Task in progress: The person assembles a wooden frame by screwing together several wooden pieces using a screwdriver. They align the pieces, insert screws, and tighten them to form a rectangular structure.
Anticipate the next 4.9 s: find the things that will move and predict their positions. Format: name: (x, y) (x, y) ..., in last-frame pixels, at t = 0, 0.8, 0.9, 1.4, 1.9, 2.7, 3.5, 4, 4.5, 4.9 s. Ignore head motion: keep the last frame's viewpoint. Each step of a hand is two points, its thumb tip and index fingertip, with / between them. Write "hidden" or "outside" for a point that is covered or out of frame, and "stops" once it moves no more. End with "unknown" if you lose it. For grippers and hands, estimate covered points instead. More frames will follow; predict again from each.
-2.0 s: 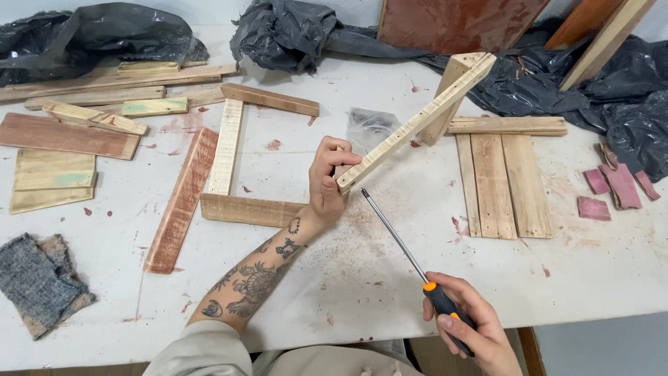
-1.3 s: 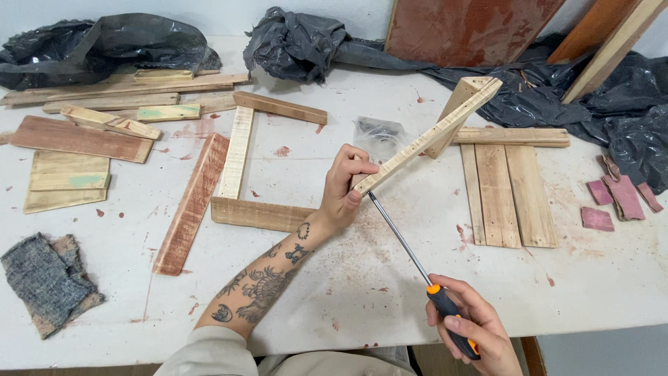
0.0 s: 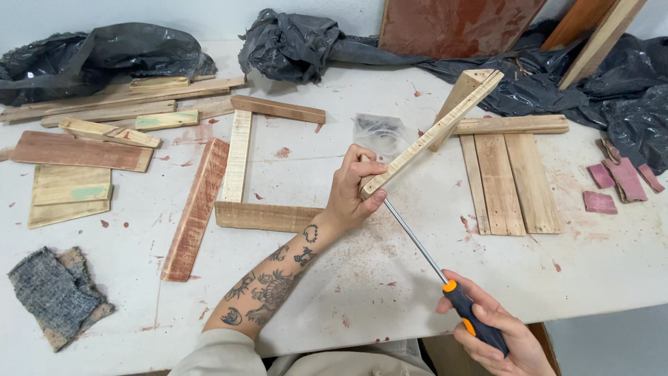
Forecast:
screwdriver with black and orange handle: (441, 277) (450, 276) (451, 276) (458, 274) (456, 281) (466, 271) (480, 277) (482, 265) (472, 273) (481, 263)
left hand: (383, 190)/(383, 168) (387, 191)/(388, 171) (387, 191)/(387, 169) (387, 190)/(387, 170) (390, 194)/(391, 171) (392, 191)/(391, 168) (398, 196)/(396, 172) (393, 191)/(390, 168) (392, 191)/(390, 167) (387, 187)/(385, 164)
right hand: (475, 310)/(445, 274) (476, 313)/(455, 276) (475, 315)/(456, 275) (474, 314)/(470, 265) (481, 325)/(449, 283) (507, 298)/(479, 278) (528, 306)/(480, 288) (510, 294)/(506, 265) (510, 300)/(468, 292) (512, 304)/(502, 261)

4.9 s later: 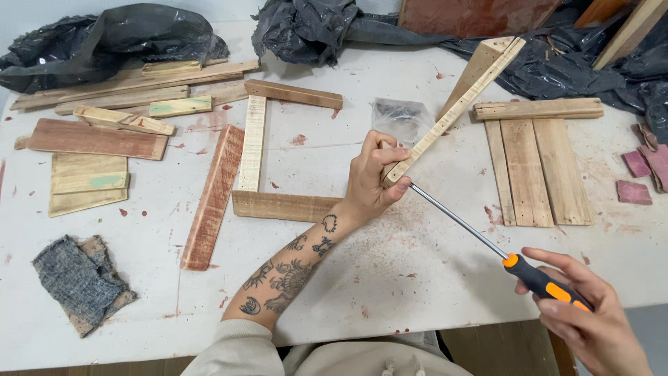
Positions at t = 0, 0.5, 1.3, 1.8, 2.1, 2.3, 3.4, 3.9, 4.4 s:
screwdriver with black and orange handle: (503, 256) (503, 247) (498, 257) (510, 256) (497, 270) (506, 260) (499, 253) (496, 248) (489, 257)
left hand: (407, 178)/(406, 153) (403, 176)/(401, 151) (405, 177)/(404, 152) (410, 180)/(407, 154) (405, 187)/(409, 157) (390, 183)/(404, 153) (399, 175)/(399, 152) stops
right hand: (536, 300)/(526, 255) (537, 281)/(528, 249) (526, 297)/(522, 267) (544, 288)/(534, 263) (538, 288)/(488, 293) (538, 284)/(535, 269) (534, 285)/(529, 267) (529, 287)/(516, 259) (526, 288)/(504, 273)

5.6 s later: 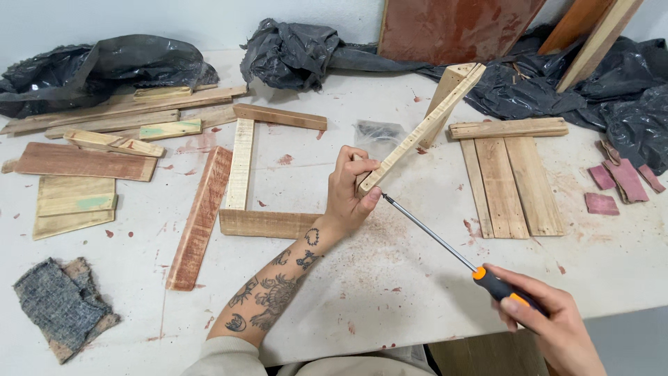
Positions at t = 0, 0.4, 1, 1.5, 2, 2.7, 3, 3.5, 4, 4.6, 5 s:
screwdriver with black and orange handle: (470, 266) (466, 266) (467, 269) (473, 280) (475, 223) (444, 277) (476, 270) (521, 275) (596, 273) (582, 198) (556, 203)
L-shaped pair of joined wooden slats: (427, 123) (422, 120) (424, 122) (476, 151) (463, 206) (463, 206) (463, 206) (466, 205) (472, 165) (413, 112) (417, 115)
short brown wooden slat: (359, 175) (356, 175) (359, 177) (364, 178) (369, 180) (392, 241) (446, 251) (500, 238) (573, 218) (537, 211) (526, 221)
black screw: (384, 195) (382, 193) (384, 195) hidden hidden hidden hidden hidden (389, 247) (344, 241) (347, 252)
left hand: (378, 187)/(376, 165) (373, 184)/(371, 165) (377, 186)/(374, 166) (420, 211)/(412, 191) (381, 177)/(384, 168) (372, 225)/(383, 209) (394, 188)/(441, 182) (455, 241)/(434, 222) (450, 201)/(442, 179) (400, 178)/(390, 142) (401, 181)/(402, 147)
right hand: (504, 297)/(488, 271) (510, 286)/(475, 280) (502, 297)/(482, 280) (515, 304)/(487, 293) (443, 251)/(458, 255) (394, 280)/(422, 283) (430, 304)/(451, 301) (469, 287)/(486, 299) (536, 264)/(561, 255) (561, 244)/(555, 215) (558, 239)/(542, 215)

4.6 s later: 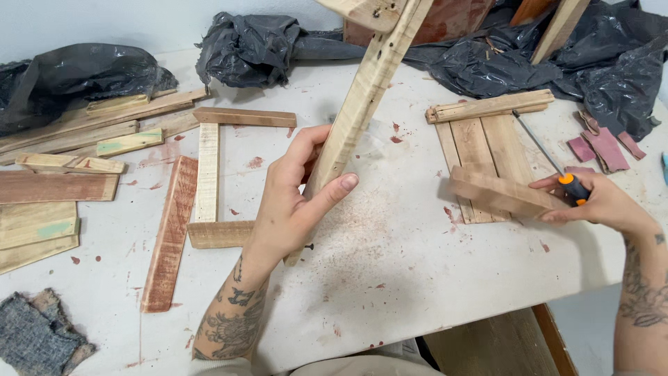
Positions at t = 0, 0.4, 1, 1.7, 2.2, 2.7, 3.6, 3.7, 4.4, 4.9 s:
screwdriver with black and orange handle: (559, 171) (535, 178) (527, 209) (322, 254) (278, 247) (280, 278) (280, 289) (286, 292) (313, 176) (311, 172)
L-shaped pair of joined wooden slats: (358, 104) (363, 108) (369, 117) (257, 114) (261, 122) (319, 114) (211, 107) (207, 112) (214, 111) (227, 112)
short brown wooden slat: (508, 194) (500, 204) (487, 205) stops
black screw: (309, 247) (311, 259) (312, 262) hidden hidden hidden (294, 235) (295, 234) (290, 239) (296, 242)
left hand: (354, 177)/(344, 137) (357, 180)/(357, 141) (354, 175)/(371, 134) (265, 157)/(259, 91) (274, 172)/(246, 93) (317, 184)/(301, 106) (227, 121)/(197, 79) (216, 121)/(192, 84) (226, 121)/(197, 75) (234, 121)/(210, 72)
right hand: (542, 220)/(534, 191) (539, 214)/(522, 192) (507, 236)/(502, 224) (315, 263)/(313, 254) (287, 261)/(298, 259) (313, 260)/(295, 265) (309, 233)/(306, 229) (309, 235)/(305, 227) (291, 232)/(305, 244) (299, 239)/(308, 242)

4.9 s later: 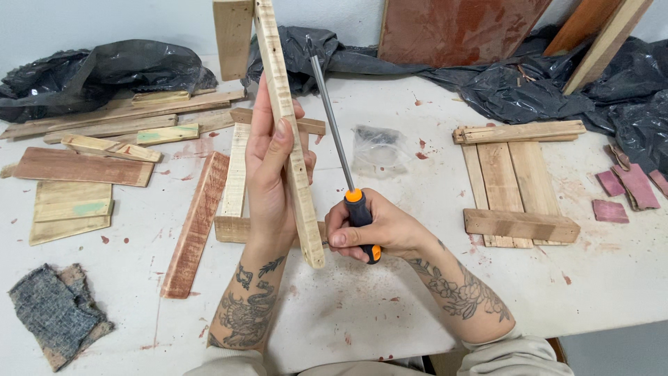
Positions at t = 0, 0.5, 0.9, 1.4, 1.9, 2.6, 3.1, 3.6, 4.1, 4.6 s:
screwdriver with black and orange handle: (348, 178) (341, 273) (334, 312) (347, 320) (398, 155) (399, 123) (407, 115) (388, 129) (381, 129) (425, 97)
L-shaped pair of joined wooden slats: (283, 113) (299, 110) (295, 113) (301, 119) (246, 117) (230, 117) (232, 116) (234, 116) (255, 121) (323, 120)
black screw: (326, 243) (325, 249) (317, 247) (318, 253) (374, 176) (397, 144) hidden hidden hidden hidden
clear plastic bag of screws: (379, 150) (379, 150) (379, 150) (379, 150) (379, 150) (377, 134) (382, 135) (379, 130) (368, 143) (377, 160)
left hand: (286, 122)/(265, 76) (303, 124)/(285, 80) (292, 120)/(290, 81) (295, 122)/(298, 86) (236, 109)/(255, 87) (218, 110)/(229, 85) (218, 110)/(222, 83) (222, 112)/(221, 84) (247, 115)/(241, 84) (341, 163)/(321, 90)
right hand: (330, 241)/(337, 245) (325, 254)/(336, 249) (323, 241)/(326, 248) (326, 244)/(330, 260) (374, 177)/(382, 171) (398, 154)/(401, 147) (405, 144)/(408, 142) (399, 145)/(402, 142) (391, 146)/(394, 145) (408, 120)/(411, 123)

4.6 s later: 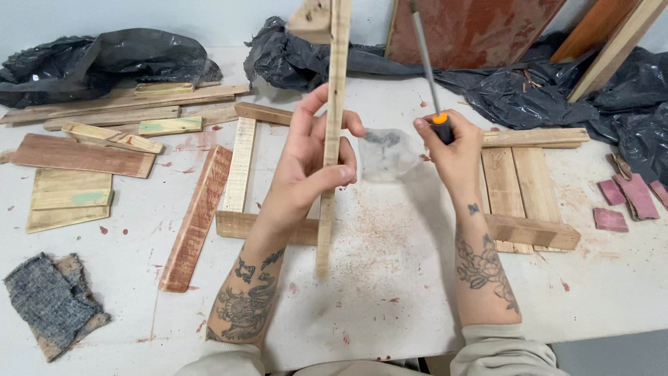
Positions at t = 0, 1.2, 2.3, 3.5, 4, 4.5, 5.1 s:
screwdriver with black and orange handle: (435, 99) (492, 131) (448, 163) (477, 277) (479, 278) (478, 296) (486, 286)
L-shaped pair of joined wooden slats: (335, 120) (361, 162) (333, 133) (370, 156) (381, 163) (390, 178) (401, 159)
left hand: (352, 165)/(334, 89) (381, 184)/(343, 189) (320, 174)/(346, 165) (356, 175)/(395, 182) (368, 178)/(361, 202) (368, 204)/(423, 163) (393, 217)/(371, 206)
right hand: (417, 122)/(419, 126) (438, 149)/(463, 121) (419, 184)/(433, 202) (497, 326)/(481, 275) (495, 330)/(488, 281) (505, 343)/(478, 290) (497, 333)/(482, 281)

